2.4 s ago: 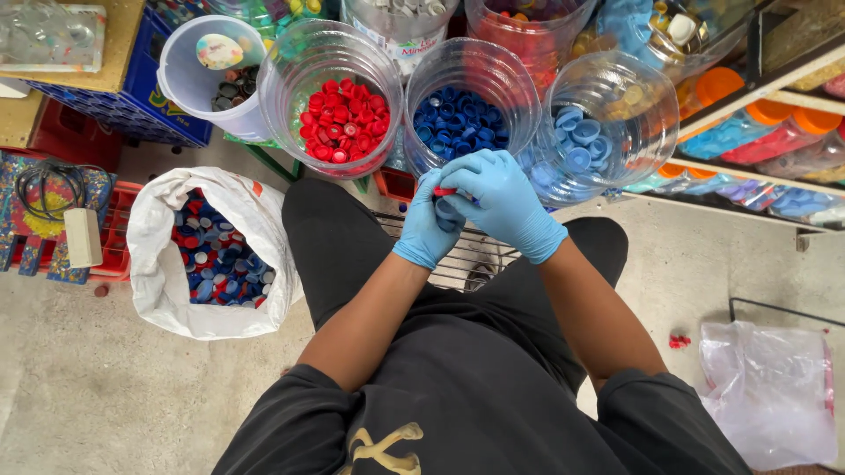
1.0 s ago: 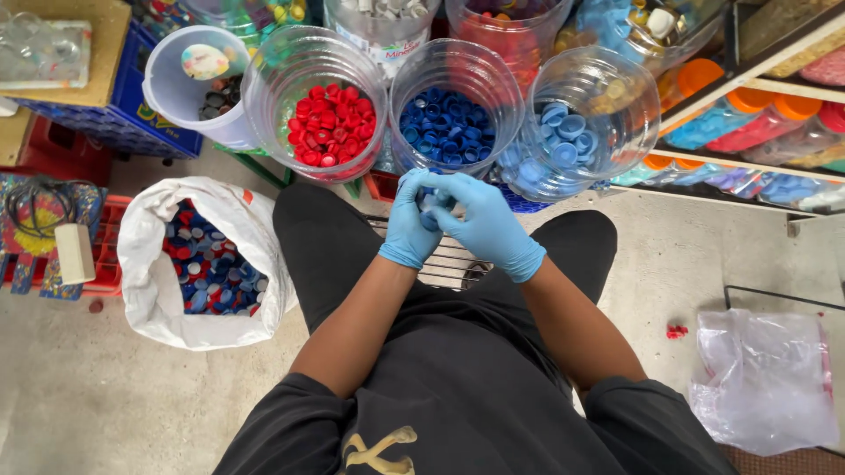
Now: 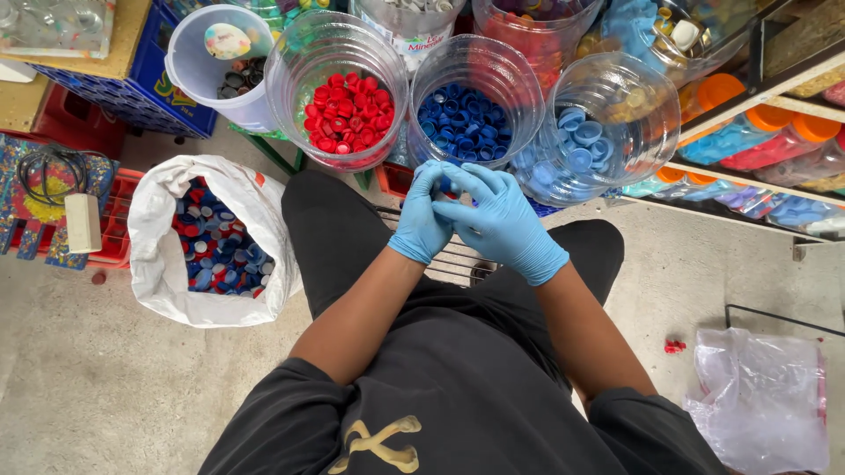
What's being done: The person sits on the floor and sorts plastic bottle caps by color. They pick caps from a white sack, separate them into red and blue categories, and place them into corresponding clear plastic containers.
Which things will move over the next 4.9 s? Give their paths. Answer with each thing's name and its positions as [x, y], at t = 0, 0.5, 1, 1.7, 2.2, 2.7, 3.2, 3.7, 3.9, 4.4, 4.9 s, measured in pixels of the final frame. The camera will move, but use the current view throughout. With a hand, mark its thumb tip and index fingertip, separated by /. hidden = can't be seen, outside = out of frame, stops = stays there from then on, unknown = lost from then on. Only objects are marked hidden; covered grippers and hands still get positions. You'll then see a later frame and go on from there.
dark blue bottle cap: hidden hidden hidden hidden hidden [447, 190] [493, 135] hidden hidden hidden hidden
dark blue bottle cap: hidden hidden hidden hidden hidden hidden hidden hidden [452, 180] [507, 134] hidden
left hand: [447, 163]/[433, 171] [445, 160]/[437, 169] [449, 164]/[436, 172] [447, 178]/[439, 179] [444, 178]/[435, 179] [440, 175]/[430, 176] [432, 171]/[428, 175] [438, 175]/[431, 177] stops
right hand: [459, 210]/[435, 205] [463, 211]/[461, 202] [591, 135]/[609, 104] [445, 200]/[448, 178] [440, 202]/[444, 179] [437, 203]/[440, 179] [477, 142]/[490, 109] [457, 185]/[436, 164] [458, 191]/[441, 169] [505, 147]/[510, 121] [461, 190]/[448, 162]

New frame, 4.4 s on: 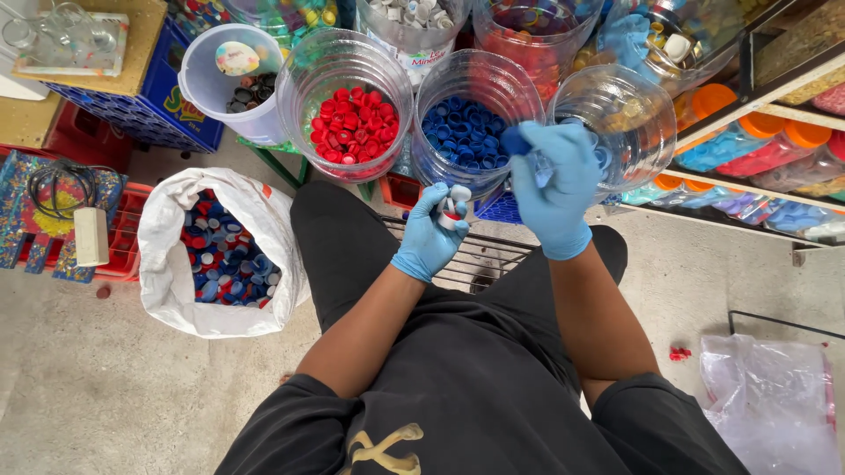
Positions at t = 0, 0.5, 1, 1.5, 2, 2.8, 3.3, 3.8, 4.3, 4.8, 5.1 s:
handful of mixed bottle caps: [452, 208] [452, 209] [445, 209] [412, 203] [405, 180] [452, 187] [444, 192] [449, 209] [450, 198] [453, 202] [446, 205]
small white bottle cap: [461, 194] [462, 203] [486, 158] hidden hidden hidden hidden hidden hidden hidden hidden
wide white bottle cap: hidden hidden hidden hidden hidden [454, 188] [485, 176] [487, 177] [493, 177] [494, 187] [481, 191]
red bottle cap: hidden hidden hidden hidden hidden hidden hidden [478, 178] [484, 176] [481, 186] [468, 193]
left hand: [447, 188]/[442, 189] [450, 186]/[446, 186] [442, 185]/[436, 184] [408, 184]/[402, 184] [397, 159]/[396, 159] [453, 165]/[448, 167] [463, 184]/[454, 169] [452, 178]/[461, 182] [485, 189]/[478, 168] [485, 196]/[477, 179] [475, 198]/[469, 193]
right hand: [513, 152]/[518, 127] [469, 196]/[457, 169] [491, 161]/[475, 138] outside [423, 63]/[409, 45] [451, 190]/[456, 176] [486, 176]/[485, 159] [476, 183]/[480, 154] [481, 188]/[489, 162] [481, 198]/[489, 171] [472, 200]/[477, 172]

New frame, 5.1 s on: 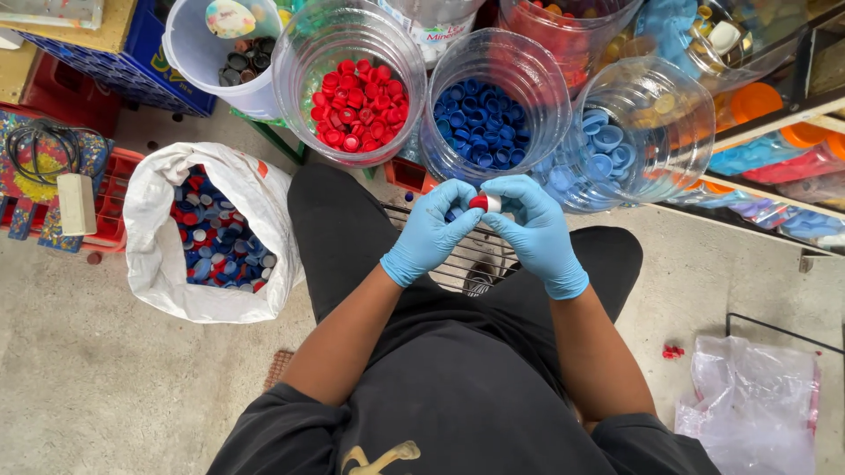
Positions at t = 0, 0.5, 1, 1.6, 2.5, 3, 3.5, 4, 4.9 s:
handful of mixed bottle caps: [453, 214] hidden hidden hidden [398, 201] [413, 207] [457, 219] [497, 217] hidden
wide white bottle cap: [492, 203] [471, 206] [596, 83] hidden hidden hidden hidden hidden hidden
red bottle cap: [478, 203] [456, 206] [444, 195] [424, 155] [370, 49] hidden hidden hidden hidden
red bottle cap: hidden hidden hidden hidden hidden hidden [460, 184] [512, 197] hidden
dark blue bottle cap: hidden hidden hidden hidden hidden [412, 210] [453, 230] [488, 229] hidden
left hand: [485, 209]/[479, 203] [462, 212]/[459, 214] [450, 194]/[448, 202] [422, 163]/[432, 151] [404, 185]/[408, 160] [420, 186]/[423, 166] [471, 183]/[482, 189] [510, 186]/[530, 190] [487, 236]/[492, 210]
right hand: [482, 212]/[490, 182] [455, 217]/[462, 191] [583, 78]/[601, 70] [550, 14]/outside [404, 61]/[381, 6] [426, 187]/[404, 169] [671, 106]/[693, 80] [534, 199]/[534, 169] [506, 193]/[478, 196]

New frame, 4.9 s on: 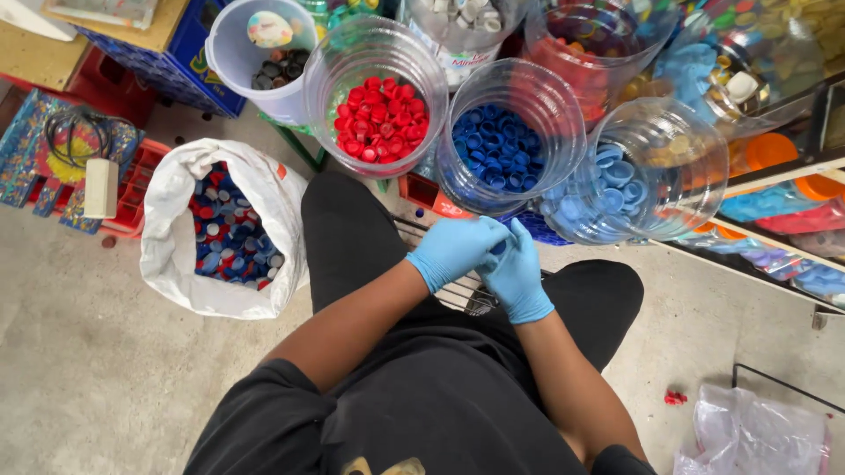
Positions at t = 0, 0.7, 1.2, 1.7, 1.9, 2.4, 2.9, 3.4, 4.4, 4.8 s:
red bottle cap: hidden [517, 101] [395, 6] hidden hidden hidden hidden hidden hidden hidden
dark blue bottle cap: hidden [422, 214] [405, 213] [468, 167] hidden hidden hidden hidden hidden hidden
dark blue cap with pale insert: hidden hidden hidden hidden hidden hidden hidden outside [514, 130] [503, 216]
left hand: [492, 260]/[499, 236] [446, 229]/[432, 215] [428, 225]/[413, 209] [478, 177]/[480, 147] [506, 150]/[513, 96] [482, 148]/[523, 111] outside outside [525, 157]/[535, 128] [511, 242]/[508, 232]
right hand: [514, 219]/[486, 221] [499, 113]/[491, 84] [419, 11]/outside [553, 189]/[542, 167] [569, 220]/[563, 199] [506, 235]/[500, 218] [477, 244]/[461, 236] [476, 247]/[455, 234] [504, 229]/[496, 209] [507, 227]/[509, 198]

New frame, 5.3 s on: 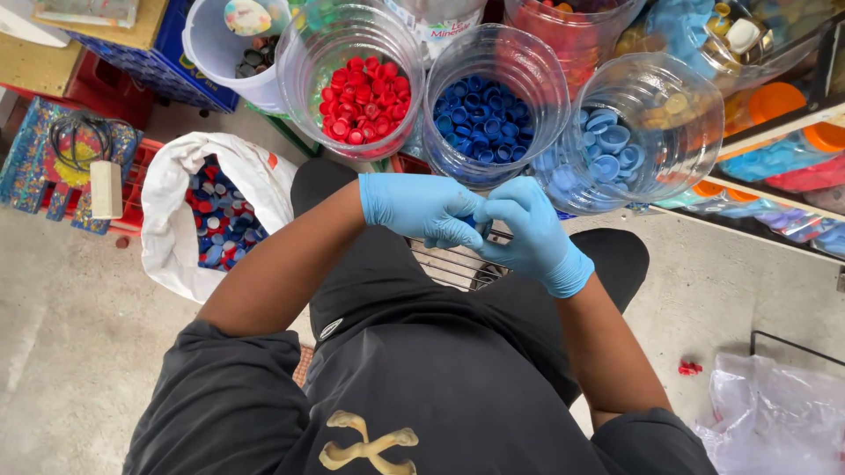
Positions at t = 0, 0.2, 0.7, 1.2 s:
left hand: [483, 248]/[468, 250] [486, 253]/[474, 253] [489, 236]/[486, 234] [489, 221]/[488, 230]
right hand: [463, 233]/[474, 217] [465, 242]/[481, 229] [474, 237]/[493, 225] [479, 228]/[498, 229]

